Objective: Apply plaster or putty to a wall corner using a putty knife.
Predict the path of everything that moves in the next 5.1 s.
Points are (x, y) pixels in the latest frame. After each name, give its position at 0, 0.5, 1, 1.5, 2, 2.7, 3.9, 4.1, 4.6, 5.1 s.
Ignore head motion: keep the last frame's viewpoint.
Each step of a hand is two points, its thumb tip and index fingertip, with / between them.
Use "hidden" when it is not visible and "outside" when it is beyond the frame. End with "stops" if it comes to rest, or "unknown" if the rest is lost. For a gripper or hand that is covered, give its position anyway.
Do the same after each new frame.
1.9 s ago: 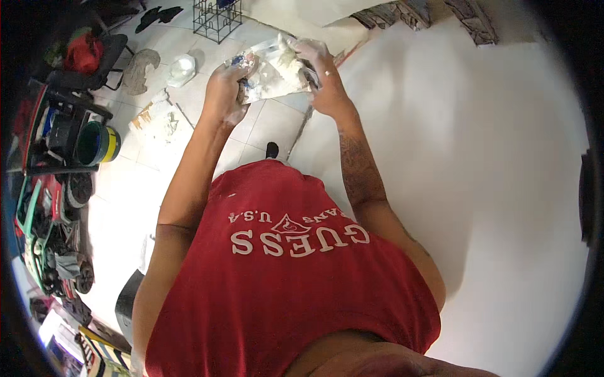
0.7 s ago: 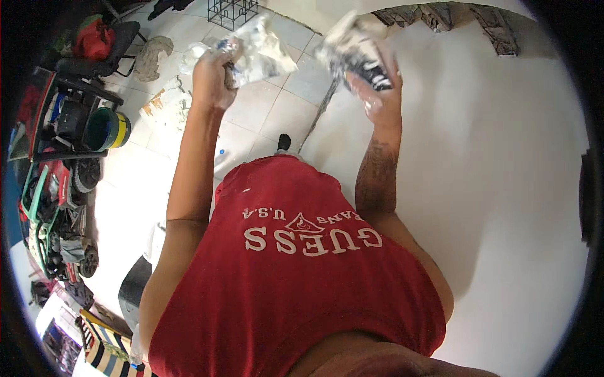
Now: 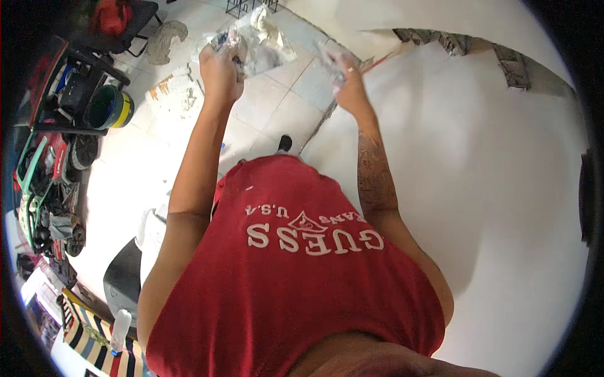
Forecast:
metal scraper blade heaped with white putty: (253, 44) (256, 45) (284, 54) (251, 49) (260, 51) (256, 54) (232, 88) (236, 92) (252, 84) (313, 48)
dark blue putty-smeared scraper blade: (329, 62) (289, 68) (326, 52) (330, 62) (285, 84) (307, 91) (364, 100) (364, 94) (372, 95) (356, 88)
left hand: (235, 39)/(239, 41) (250, 36)/(253, 37) (255, 47)/(266, 40) (226, 45)/(233, 51) (250, 40)/(258, 48) (232, 48)/(240, 42) (225, 83)/(234, 81) (230, 84)/(240, 81) (242, 80)/(249, 78) (294, 38)/(308, 32)
right hand: (333, 84)/(317, 56) (310, 85)/(285, 60) (325, 69)/(323, 32) (341, 82)/(322, 49) (312, 96)/(287, 69) (330, 106)/(313, 83) (375, 127)/(371, 118) (377, 119)/(370, 113) (394, 108)/(389, 88) (355, 102)/(366, 75)

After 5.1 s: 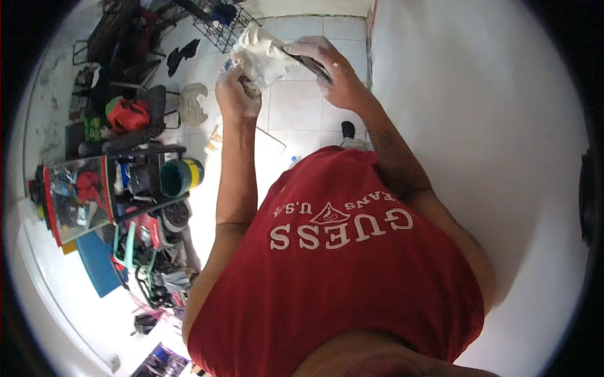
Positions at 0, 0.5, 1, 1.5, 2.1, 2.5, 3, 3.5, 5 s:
metal scraper blade heaped with white putty: (257, 59) (223, 84) (218, 95) (265, 111) (273, 105) (274, 104) (270, 113) (269, 117) (215, 104)
dark blue putty-smeared scraper blade: (306, 62) (276, 78) (375, 36) hidden hidden hidden hidden hidden (256, 116)
left hand: (238, 66)/(243, 54) (212, 88)/(216, 86) (212, 110)/(208, 108) (256, 112)/(255, 110) (265, 103)/(266, 102) (266, 102)/(265, 100) (260, 112)/(259, 111) (259, 113)/(262, 109) (208, 110)/(212, 105)
right hand: (320, 71)/(298, 49) (302, 87)/(266, 72) (391, 43)/(386, 15) unknown

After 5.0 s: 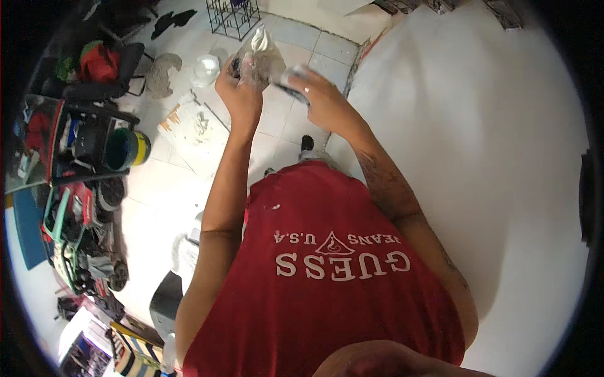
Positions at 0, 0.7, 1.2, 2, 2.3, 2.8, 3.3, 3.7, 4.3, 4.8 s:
metal scraper blade heaped with white putty: (257, 58) (195, 118) (212, 116) (288, 68) (300, 51) (272, 53) (257, 66) (254, 67) (299, 48) (292, 24)
dark blue putty-smeared scraper blade: (288, 88) hidden hidden (452, 78) (349, 71) (492, 12) hidden hidden (478, 66) (346, 62)
left hand: (249, 61)/(251, 58) (192, 114)/(189, 117) (206, 117)/(211, 111) (270, 66)/(275, 62) (275, 49)/(281, 44) (260, 48)/(268, 41) (244, 62)/(255, 58) (243, 62)/(254, 62) (278, 48)/(286, 49) (281, 15)/(292, 16)

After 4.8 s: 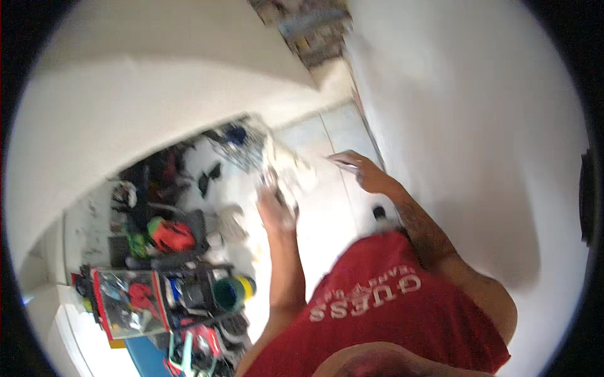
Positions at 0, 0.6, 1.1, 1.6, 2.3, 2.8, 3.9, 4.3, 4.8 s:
metal scraper blade heaped with white putty: (285, 174) (287, 191) (293, 193) (296, 195) (292, 208) (296, 178) (288, 184) (300, 189) (305, 181)
dark blue putty-smeared scraper blade: (340, 164) outside outside outside (327, 143) (316, 137) (323, 164) (347, 195) (334, 174)
left hand: (273, 175)/(280, 168) (275, 197)/(279, 186) (282, 195)/(285, 187) (286, 197)/(287, 189) (284, 210)/(287, 205) (281, 182)/(286, 174) (283, 197)/(285, 192) (289, 194)/(287, 184) (298, 183)/(297, 176)
right hand: (364, 166)/(339, 149) outside outside outside (334, 144)/(326, 132) (326, 143)/(313, 128) (336, 179)/(317, 151) (363, 199)/(339, 191) (358, 179)/(330, 167)

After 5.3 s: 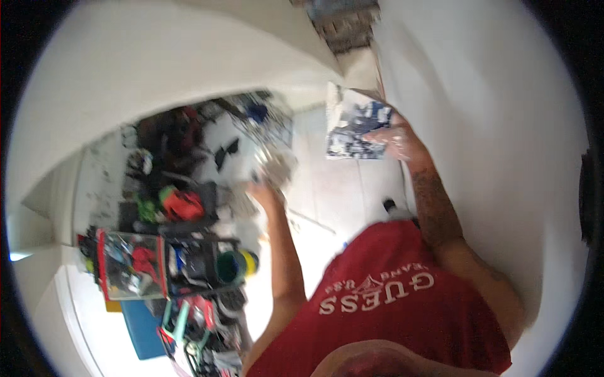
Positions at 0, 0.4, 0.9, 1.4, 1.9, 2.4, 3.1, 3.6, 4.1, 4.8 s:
metal scraper blade heaped with white putty: (273, 170) (289, 180) (296, 180) (299, 184) (302, 181) (305, 183) (306, 187) (311, 180) (315, 179) (298, 157)
dark blue putty-smeared scraper blade: (357, 124) outside outside outside (228, 6) hidden hidden (206, 0) hidden (369, 62)
left hand: (269, 166)/(259, 164) (282, 181)/(281, 178) (289, 181)/(288, 180) (292, 184)/(292, 182) (296, 183)/(292, 179) (300, 184)/(297, 182) (301, 188)/(300, 184) (305, 182)/(303, 180) (306, 179)/(308, 176) (287, 168)/(287, 163)

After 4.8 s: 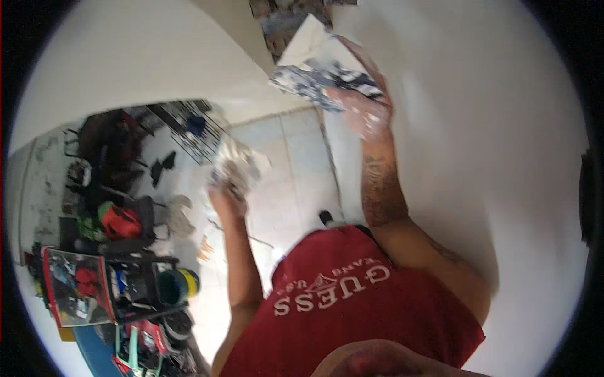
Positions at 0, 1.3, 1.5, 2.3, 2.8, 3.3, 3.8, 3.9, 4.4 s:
metal scraper blade heaped with white putty: (236, 168) (204, 189) (194, 188) (225, 207) (228, 207) (233, 208) (227, 166) (223, 169) (238, 183)
dark blue putty-smeared scraper blade: (321, 68) (263, 196) (275, 163) outside outside (223, 70) (261, 159) (267, 162) outside
left hand: (225, 179)/(225, 175) (197, 190)/(200, 188) (188, 190)/(190, 190) (220, 210)/(218, 208) (222, 209)/(220, 206) (228, 212)/(226, 205) (213, 178)/(217, 169) (213, 185)/(215, 181) (224, 194)/(225, 183)
right hand: (334, 99)/(325, 44) (282, 187)/(258, 193) (297, 167)/(281, 158) unknown

